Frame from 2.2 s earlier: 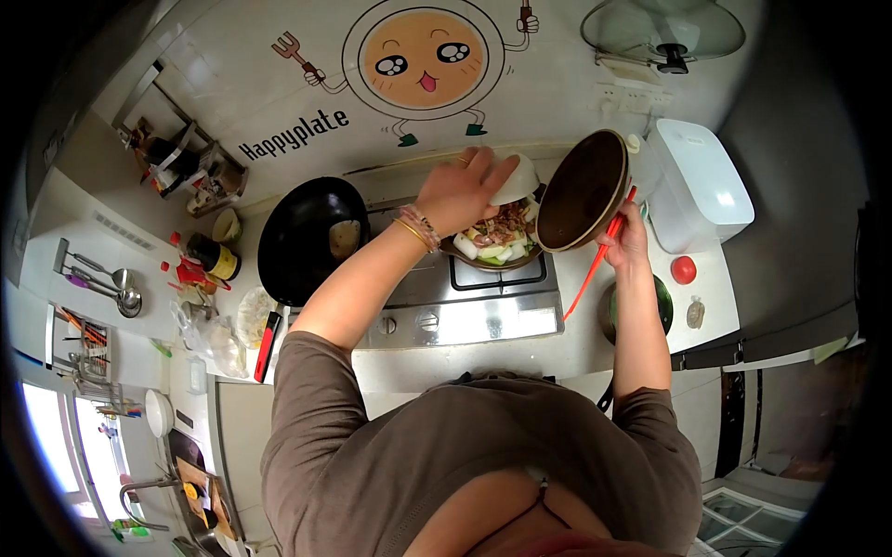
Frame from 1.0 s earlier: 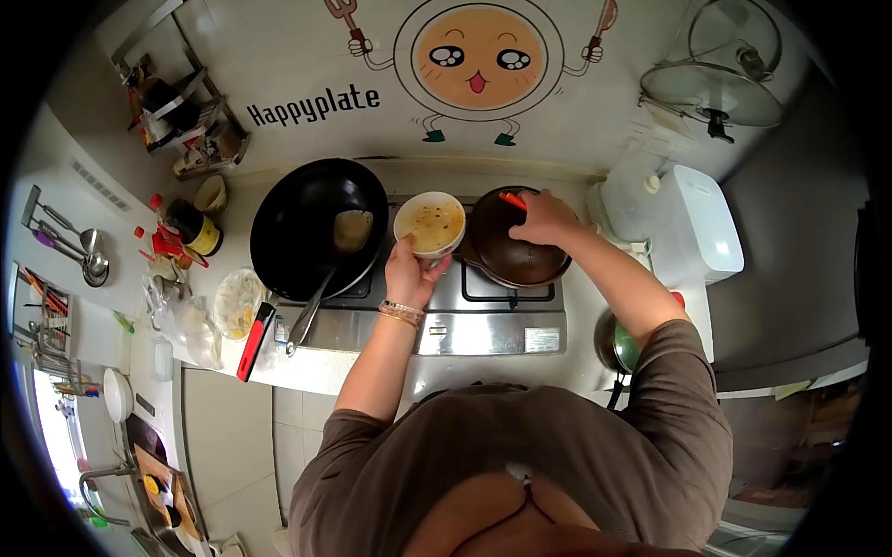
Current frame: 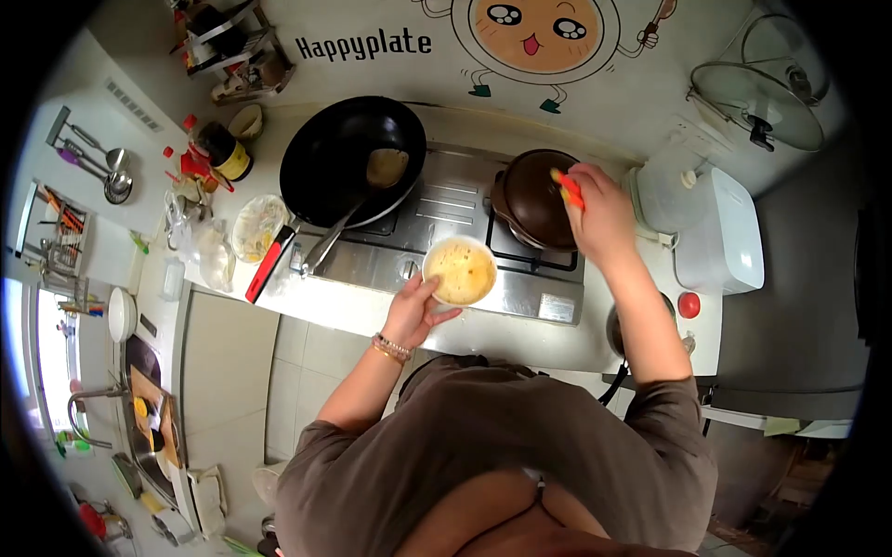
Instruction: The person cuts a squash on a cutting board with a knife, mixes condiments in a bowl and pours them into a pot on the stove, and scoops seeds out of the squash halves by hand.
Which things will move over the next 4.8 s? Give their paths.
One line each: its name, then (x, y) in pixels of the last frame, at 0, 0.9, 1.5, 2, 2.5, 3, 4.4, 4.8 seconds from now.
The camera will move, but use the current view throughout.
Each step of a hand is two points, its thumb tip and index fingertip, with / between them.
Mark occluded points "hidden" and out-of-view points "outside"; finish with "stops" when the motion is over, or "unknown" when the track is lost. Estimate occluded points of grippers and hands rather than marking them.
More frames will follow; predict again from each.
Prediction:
small white bowl: (459, 270) (495, 332) (496, 332) (496, 332) hidden hidden hidden hidden
red chopsticks: (570, 191) (494, 338) (495, 326) (495, 326) hidden hidden hidden hidden
steel cleaver: hidden hidden (158, 414) (158, 414) (158, 414) (152, 420) (136, 462) (110, 442)
green-skinned squash half: (141, 409) (141, 409) (141, 409) (141, 409) (141, 409) (155, 443) (136, 462) (134, 466)
left hand: (434, 278)/(443, 272) (482, 346)/(477, 337) (391, 398)/(382, 394) (253, 455)/(256, 453) (160, 458)/(168, 460) (152, 438)/(148, 452) (137, 470)/(125, 463) (132, 478)/(123, 463)
right hand: (562, 198)/(566, 173) (516, 367)/(503, 357) (529, 343)/(512, 327) (266, 435)/(252, 434) (166, 416)/(160, 415) (157, 416)/(152, 412) (131, 453)/(127, 453) (116, 453)/(117, 450)

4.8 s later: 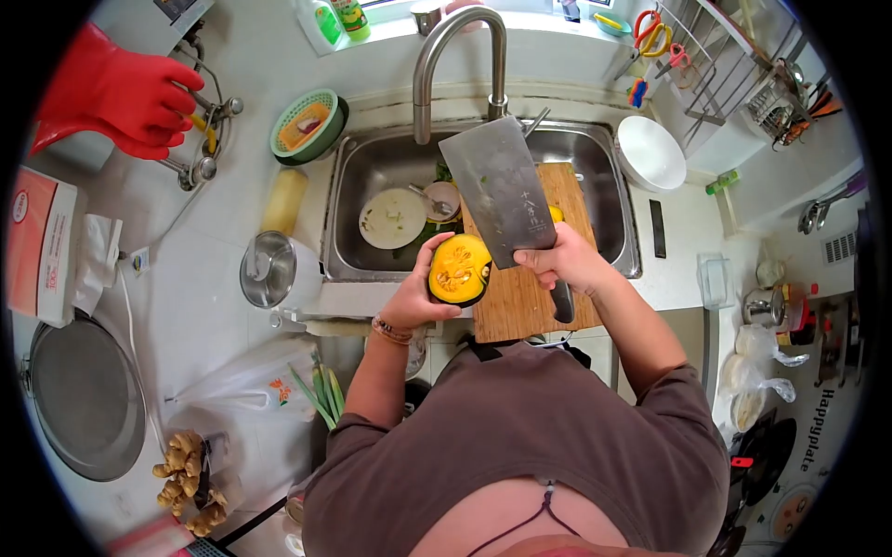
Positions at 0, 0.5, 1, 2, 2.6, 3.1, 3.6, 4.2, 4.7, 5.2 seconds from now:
steel cleaver: (505, 199) (488, 216) (461, 177) (597, 266) (559, 266) (455, 295) (443, 261) (449, 207) (437, 185) (568, 217)
green-skinned squash half: (459, 269) (453, 263) (420, 218) (490, 247) (513, 258) (457, 250) (417, 262) (431, 274) (421, 231) (469, 242)
left hand: (462, 311)/(449, 231) (461, 293)/(453, 226) (441, 241)/(404, 194) (504, 270)/(487, 223) (526, 284)/(514, 232) (464, 276)/(449, 236) (442, 290)/(409, 237) (439, 311)/(432, 238) (435, 250)/(415, 219) (448, 232)/(465, 229)
right hand: (515, 256)/(522, 256) (502, 269)/(514, 266) (461, 218)/(469, 223) (607, 299)/(607, 307) (588, 293)/(588, 271) (509, 294)/(487, 265) (477, 279)/(466, 262) (473, 263)/(479, 263) (467, 223)/(470, 223) (570, 260)/(570, 257)

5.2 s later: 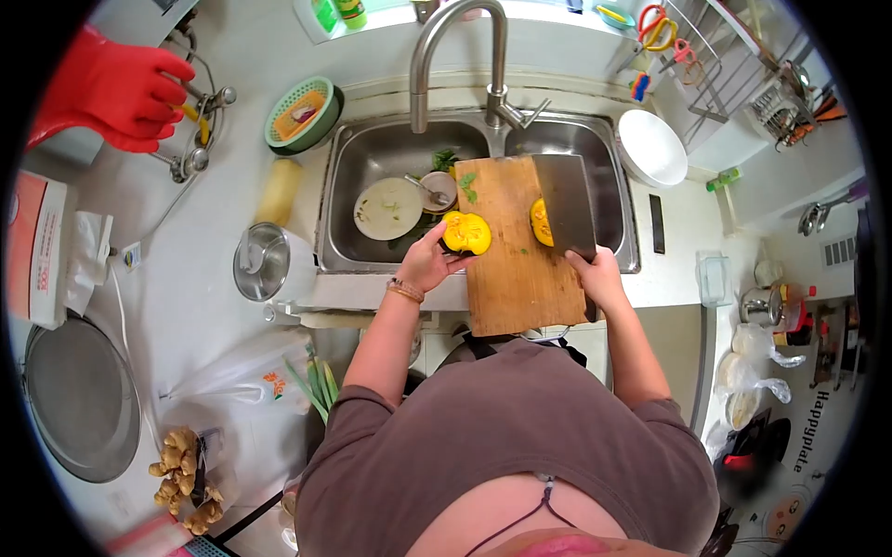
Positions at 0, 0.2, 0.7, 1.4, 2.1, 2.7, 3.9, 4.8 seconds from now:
steel cleaver: (567, 210) (617, 239) (640, 265) (632, 239) (435, 299) (427, 198) (390, 198) (398, 225)
green-skinned squash half: (466, 234) (501, 208) (517, 182) (520, 191) stops
green-skinned squash half: (541, 221) (541, 221) (541, 221) (553, 246) (434, 239) (404, 255) (384, 219) (389, 254)
left hand: (444, 224)/(462, 221) (482, 190)/(497, 198) (537, 205)/(531, 170) (545, 262)/(549, 222) (434, 259)/(414, 214) (414, 290)/(394, 224) (397, 237)/(377, 203) (420, 261)/(378, 225)
right hand: (569, 255)/(569, 251) (602, 278)/(605, 288) (620, 304)/(620, 306) (613, 277)/(613, 263) (504, 282)/(481, 256) (477, 249)/(484, 253) (449, 213)/(441, 201) (472, 224)/(462, 206)

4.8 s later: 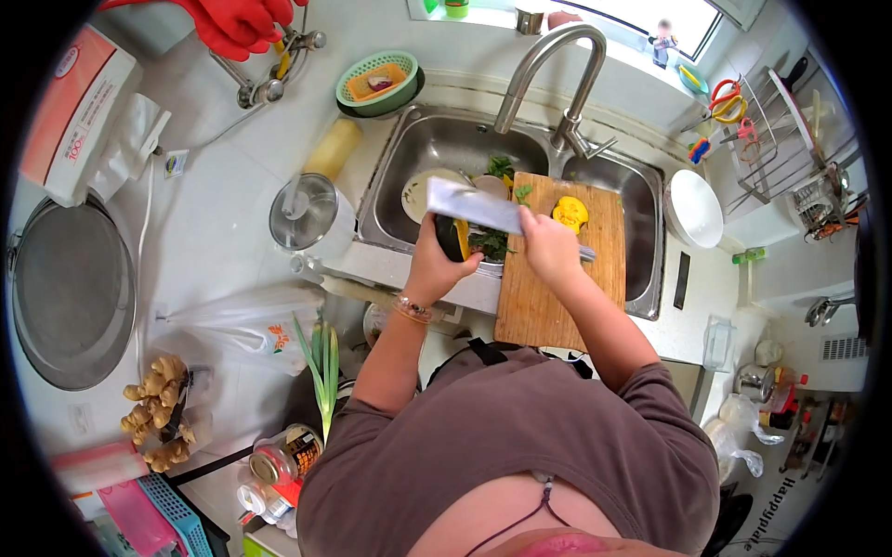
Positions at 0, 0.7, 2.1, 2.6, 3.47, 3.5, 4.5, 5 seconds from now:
steel cleaver: (482, 209) (516, 262) (559, 282) stops
green-skinned squash half: (452, 237) (473, 193) (554, 240) (540, 227) (528, 212) (525, 210) (453, 182) (452, 180)
left hand: (478, 252)/(448, 206) (457, 180)/(475, 183) (528, 217)/(548, 212) (514, 213)/(536, 204) (500, 190)/(527, 189) (496, 188)/(523, 188) (444, 153)/(467, 163) (445, 155)/(469, 163)
right hand: (531, 232)/(525, 213) (557, 266)/(553, 246) (569, 268)/(576, 244) (521, 252)/(545, 216) (524, 226)/(526, 213) (525, 223)/(527, 211) (449, 204)/(455, 182) (443, 197)/(454, 179)

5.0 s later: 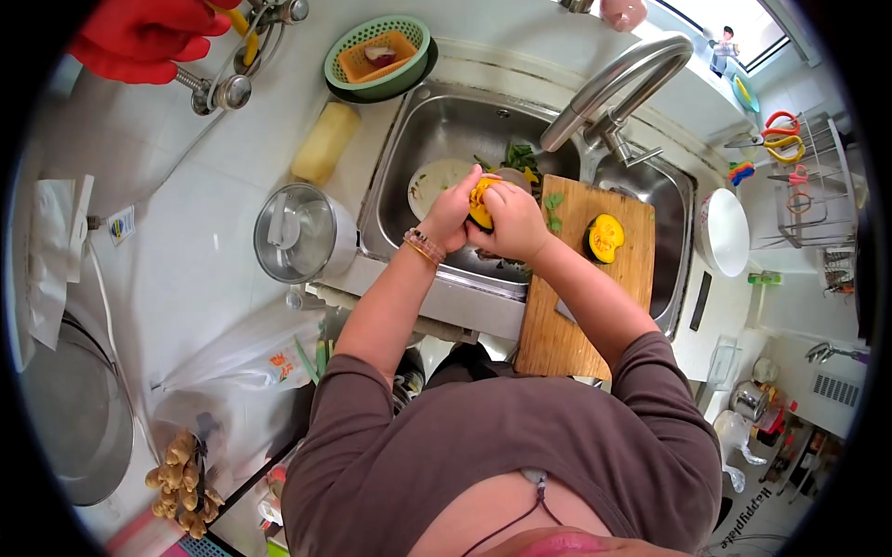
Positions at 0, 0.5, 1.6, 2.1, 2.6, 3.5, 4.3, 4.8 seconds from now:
green-skinned squash half: (482, 203) (485, 213) (464, 259) (382, 298) (304, 375) (362, 346) (316, 364) (297, 372)
left hand: (473, 168)/(503, 179) (472, 182)/(506, 195) (438, 227)/(485, 232) (329, 294)/(365, 269) (266, 388)/(282, 358) (320, 330)/(357, 314) (274, 366)/(300, 339) (273, 394)/(282, 360)
right hand: (470, 226)/(485, 204) (468, 241)/(488, 209) (456, 270)/(456, 256) (449, 263)/(442, 279) (369, 343)/(369, 336) (394, 369)/(377, 347) (340, 377)/(317, 370) (311, 389)/(303, 384)

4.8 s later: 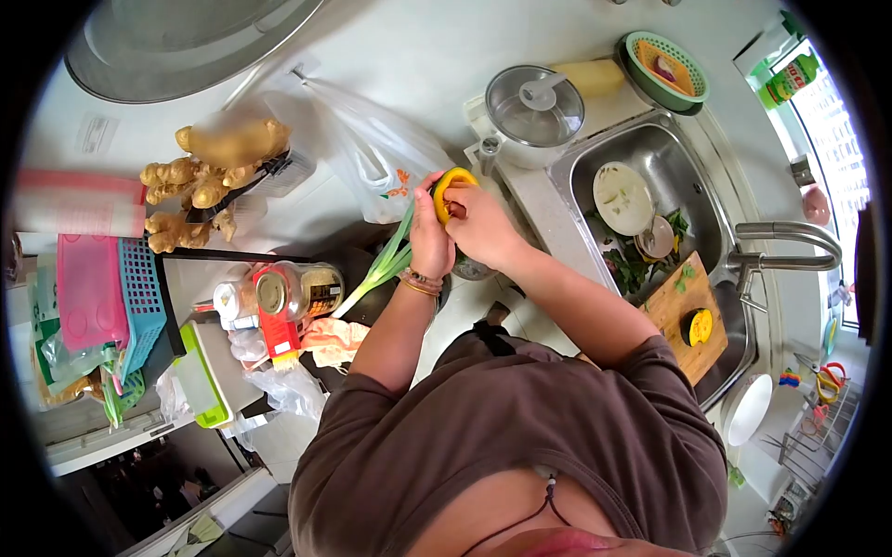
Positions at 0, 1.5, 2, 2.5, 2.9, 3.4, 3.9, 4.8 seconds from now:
green-skinned squash half: (453, 194) (415, 206) (421, 210) (425, 209) (423, 204) (433, 204) (438, 202) (411, 204)
left hand: (413, 189)/(444, 173) (369, 199)/(400, 181) (378, 198)/(411, 184) (388, 192)/(418, 179) (380, 189)/(418, 174) (388, 190)/(425, 176) (394, 188)/(430, 171) (364, 201)/(392, 179)
right hand: (450, 219)/(445, 209) (470, 231)/(468, 228) (455, 211)/(437, 206) (442, 216)/(425, 213) (437, 216)/(427, 206) (460, 197)/(446, 189) (450, 207)/(435, 199) (467, 223)/(467, 220)

